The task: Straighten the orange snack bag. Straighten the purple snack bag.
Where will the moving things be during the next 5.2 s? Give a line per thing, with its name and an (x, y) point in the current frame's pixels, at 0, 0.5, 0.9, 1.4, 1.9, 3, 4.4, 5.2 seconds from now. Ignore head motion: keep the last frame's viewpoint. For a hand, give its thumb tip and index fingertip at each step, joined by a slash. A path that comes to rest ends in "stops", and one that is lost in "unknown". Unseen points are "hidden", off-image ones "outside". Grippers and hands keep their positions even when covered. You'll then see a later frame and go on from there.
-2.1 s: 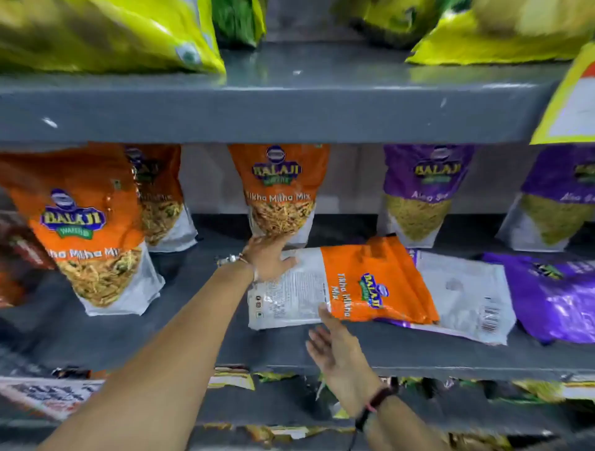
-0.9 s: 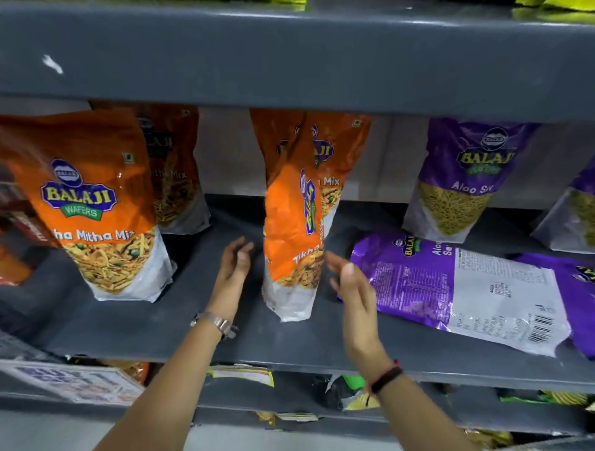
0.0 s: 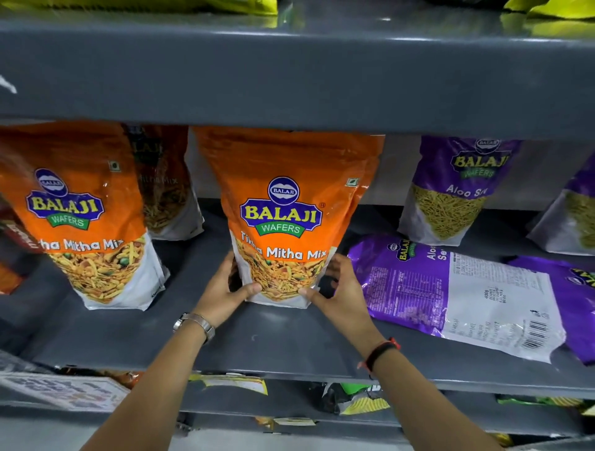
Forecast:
purple Balaji Aloo Sev bag: (451, 293) (440, 295) (428, 293) (477, 227) (500, 232) (471, 226) (523, 230) (523, 230)
purple Balaji Aloo Sev bag: (575, 302) (575, 302) (575, 302) (575, 302) (575, 302) (575, 302) outside outside
left hand: (262, 283)/(250, 244) (390, 296)/(388, 295) (455, 328)/(455, 328) (452, 268)/(468, 261) (432, 278)/(405, 240) (439, 297)/(415, 255) outside outside
right hand: (299, 288)/(322, 257) (443, 253)/(439, 243) (499, 278)/(476, 260) (522, 304)/(498, 263) (523, 316)/(520, 293) (485, 303)/(503, 260) outside outside

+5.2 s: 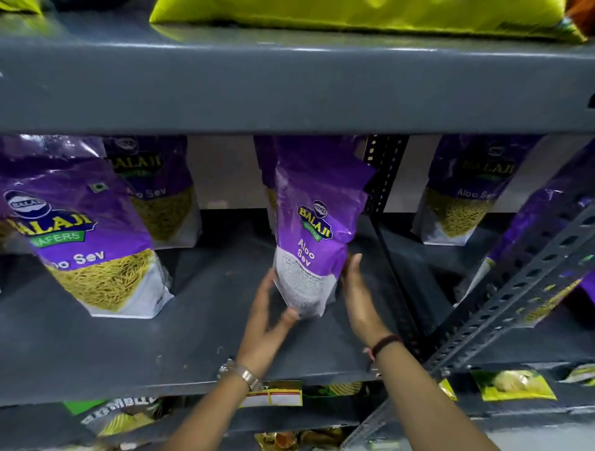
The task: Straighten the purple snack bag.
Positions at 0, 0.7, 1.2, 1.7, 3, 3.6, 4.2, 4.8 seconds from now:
purple Balaji Aloo Sev bag: (74, 228) (74, 228) (74, 228) (74, 228) (103, 230) (122, 243) (124, 246) (102, 249)
purple Balaji Aloo Sev bag: (314, 231) (315, 223) (310, 231) (309, 238) (298, 292) stops
left hand: (303, 307)/(275, 267) (283, 297)/(269, 253) (289, 314)/(272, 287) (288, 327)/(270, 299) (112, 314)/(101, 269) (119, 328)/(105, 294) (118, 333)/(107, 300) outside
right hand: (352, 250)/(326, 246) (330, 282)/(346, 260) (322, 313)/(337, 278) (329, 325)/(337, 292) (133, 320)/(169, 284) (145, 333)/(177, 293) (147, 338)/(177, 298) outside/(5, 308)

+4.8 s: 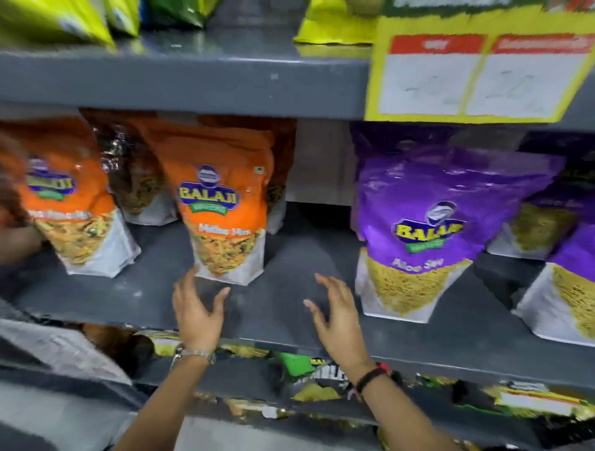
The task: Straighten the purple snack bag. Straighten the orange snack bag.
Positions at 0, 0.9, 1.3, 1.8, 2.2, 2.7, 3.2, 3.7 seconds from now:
orange Balaji Tikha Mitha Mix bag: (216, 203) (229, 216) (233, 218) (233, 219) (217, 215) stops
left hand: (226, 287)/(198, 265) (219, 293)/(206, 262) (219, 293)/(207, 266) (219, 294)/(206, 268) (169, 278)/(152, 253) (83, 269)/(42, 235) (81, 280)/(65, 248) (84, 282)/(69, 249)
right hand: (306, 300)/(315, 276) (237, 300)/(266, 268) (244, 301)/(268, 273) (243, 302)/(268, 269) (225, 300)/(243, 276) (103, 279)/(145, 238) (97, 284)/(120, 251) (93, 286)/(124, 252)

